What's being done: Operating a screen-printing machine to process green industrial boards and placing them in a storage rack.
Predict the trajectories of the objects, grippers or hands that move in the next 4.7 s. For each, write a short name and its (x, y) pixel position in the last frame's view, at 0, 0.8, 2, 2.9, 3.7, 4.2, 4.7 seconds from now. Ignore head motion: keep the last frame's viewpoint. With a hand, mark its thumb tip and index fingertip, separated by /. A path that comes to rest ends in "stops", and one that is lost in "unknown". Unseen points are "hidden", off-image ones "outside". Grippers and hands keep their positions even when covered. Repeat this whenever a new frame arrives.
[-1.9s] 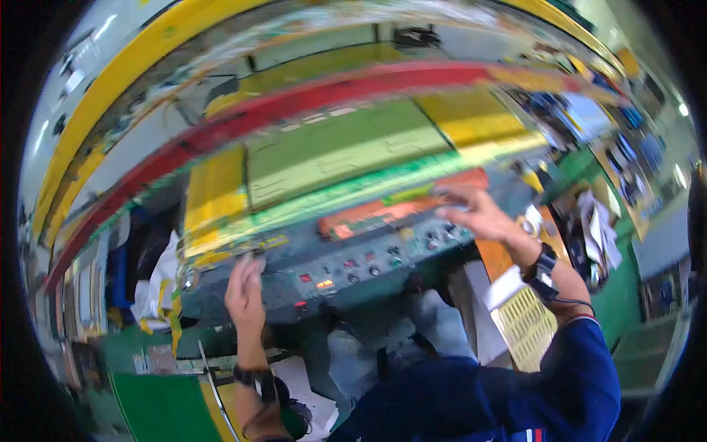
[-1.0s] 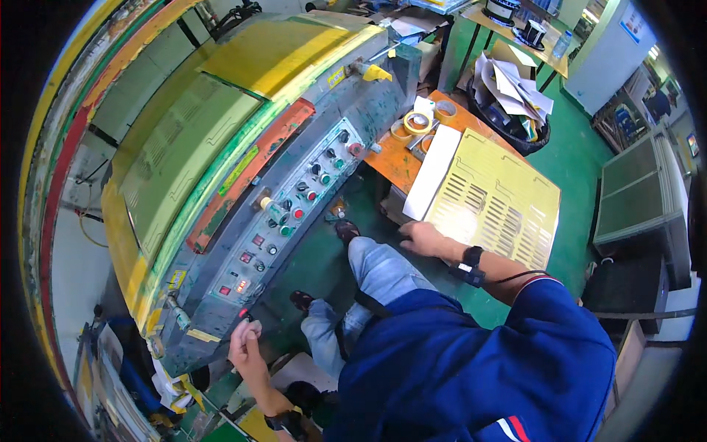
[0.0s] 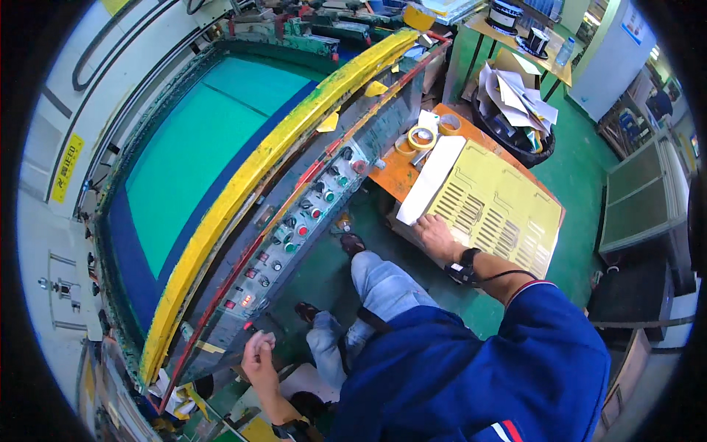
left hand: (263, 343)/(261, 332) (263, 336)/(261, 326) (180, 225)/(177, 216) (101, 370)/(106, 360) (308, 131)/(315, 126) (259, 126)/(264, 119) (134, 177)/(145, 173)
right hand: (424, 235)/(419, 227) (422, 177)/(406, 178) (415, 180)/(430, 189) (246, 253)/(262, 248) (557, 175)/(563, 184) (462, 293)/(462, 270) (346, 431)/(329, 401)

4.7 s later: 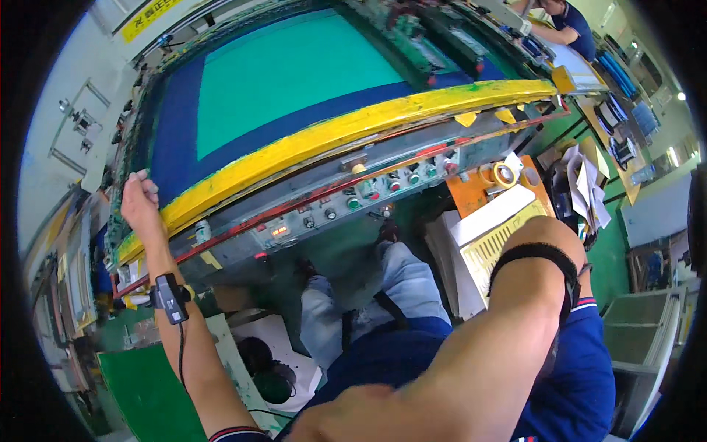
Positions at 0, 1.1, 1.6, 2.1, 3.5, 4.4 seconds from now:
circuit board panel, yellow then coated green: hidden hidden (417, 134) (422, 136) (286, 331) (383, 224)
left hand: (134, 176)/(146, 172) (303, 186)/(311, 180) (289, 156)/(291, 149) (307, 145)/(307, 154) (232, 359)/(219, 335) (224, 235)/(220, 200)
right hand: (350, 432)/(333, 402) (513, 211)/(512, 180) (529, 235)/(527, 215) (551, 171)/(544, 163) (509, 327)/(505, 270) (564, 156)/(512, 181)

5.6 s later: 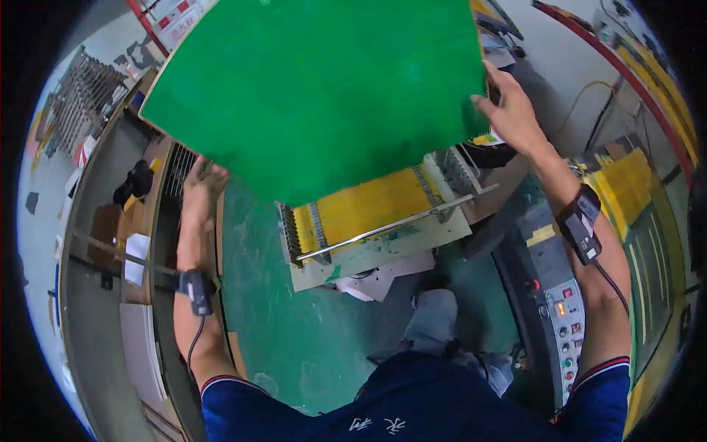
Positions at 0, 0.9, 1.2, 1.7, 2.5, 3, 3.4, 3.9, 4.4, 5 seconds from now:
circuit board panel, yellow then coated green: (326, 88) (333, 95) (331, 94) (399, 147) stops
left hand: (219, 174)/(211, 155) (240, 167)/(226, 144) (237, 167)/(224, 143) (208, 163)/(191, 136) (526, 403)/(527, 405) (497, 439)/(496, 436) outside unknown
right hand: (477, 98)/(481, 63) (446, 114)/(429, 89) (442, 115)/(426, 91) (449, 111)/(456, 97) outside outside outside unknown

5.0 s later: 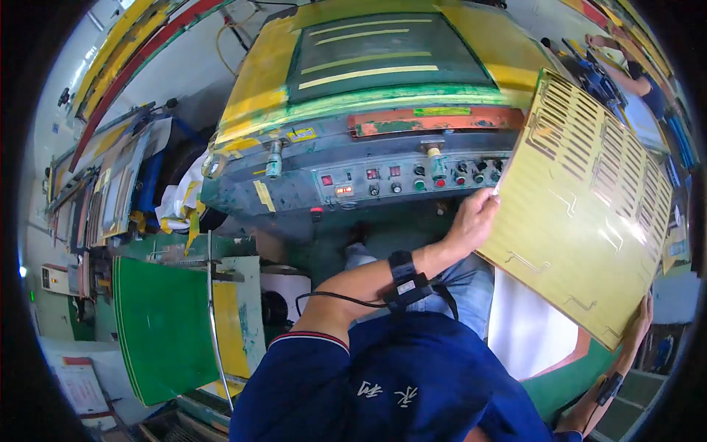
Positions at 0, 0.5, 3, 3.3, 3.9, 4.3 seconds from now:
circuit board panel, yellow then coated green: (585, 204) (446, 79) (383, 30) (391, 48) stops
large white paper sheet: (530, 326) (530, 326) (530, 326) (548, 277) (535, 293) (528, 292)
left hand: (497, 199)/(500, 201) (328, 86)/(332, 92) (274, 145)/(273, 137) (325, 150)/(328, 135) (463, 238)/(470, 222) (450, 247)/(455, 233)
right hand: (647, 297)/(644, 288) (577, 99)/(572, 96) (486, 48)/(491, 42) (553, 235)/(564, 228) (554, 298)/(573, 291) (569, 306)/(572, 306)

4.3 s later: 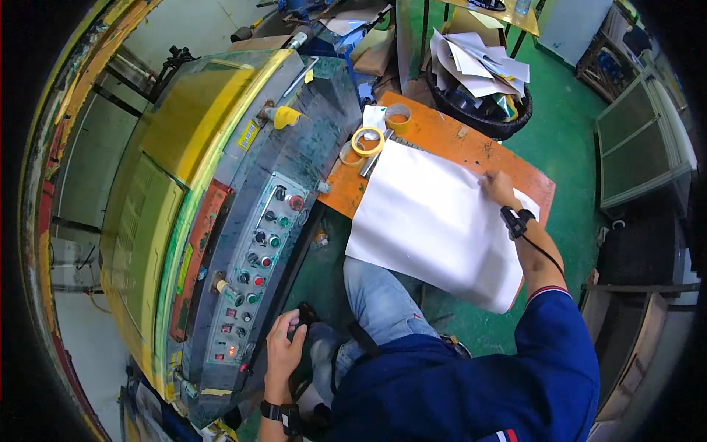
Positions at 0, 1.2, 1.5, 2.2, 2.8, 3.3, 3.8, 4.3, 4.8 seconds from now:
large white paper sheet: (436, 224) (452, 192) stops
left hand: (303, 327)/(297, 313) (276, 381)/(267, 374) outside/(140, 435) (123, 380)/(132, 375) (138, 380)/(147, 375) stops
right hand: (486, 182)/(490, 177) (303, 253)/(291, 231) (144, 211)/(118, 209) (177, 222)/(165, 219) (207, 227)/(186, 229) stops

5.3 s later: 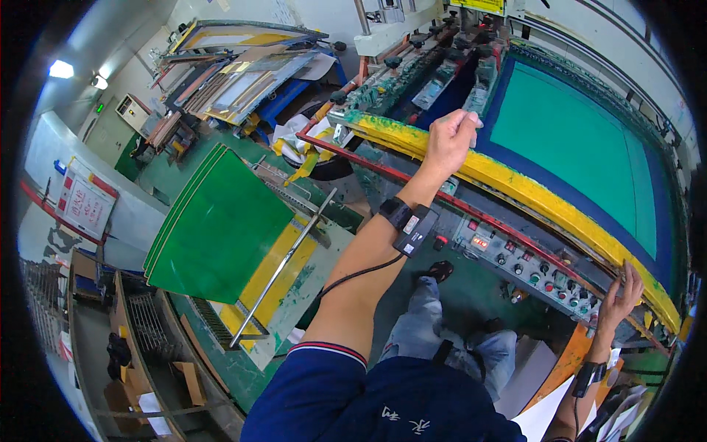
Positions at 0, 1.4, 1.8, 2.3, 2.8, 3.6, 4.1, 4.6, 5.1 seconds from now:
circuit board panel, yellow then coated green: (596, 155) (596, 155) (596, 155) (596, 155) (596, 155) (596, 155) (591, 136) (590, 154) (588, 236)
left hand: (475, 116)/(479, 128) (427, 102)/(431, 106) (427, 101)/(428, 102) (431, 103)/(432, 107) (443, 114)/(447, 107) (477, 114)/(479, 116) (487, 96)/(485, 101) (453, 104)/(454, 111) (397, 195)/(406, 177)
right hand: (623, 278)/(629, 261) (608, 279)/(620, 264) (607, 278)/(620, 262) (608, 279)/(620, 263) (617, 285)/(630, 267) (622, 292)/(626, 279) (649, 231)/(645, 222) (663, 190)/(653, 178) (625, 301)/(633, 279)

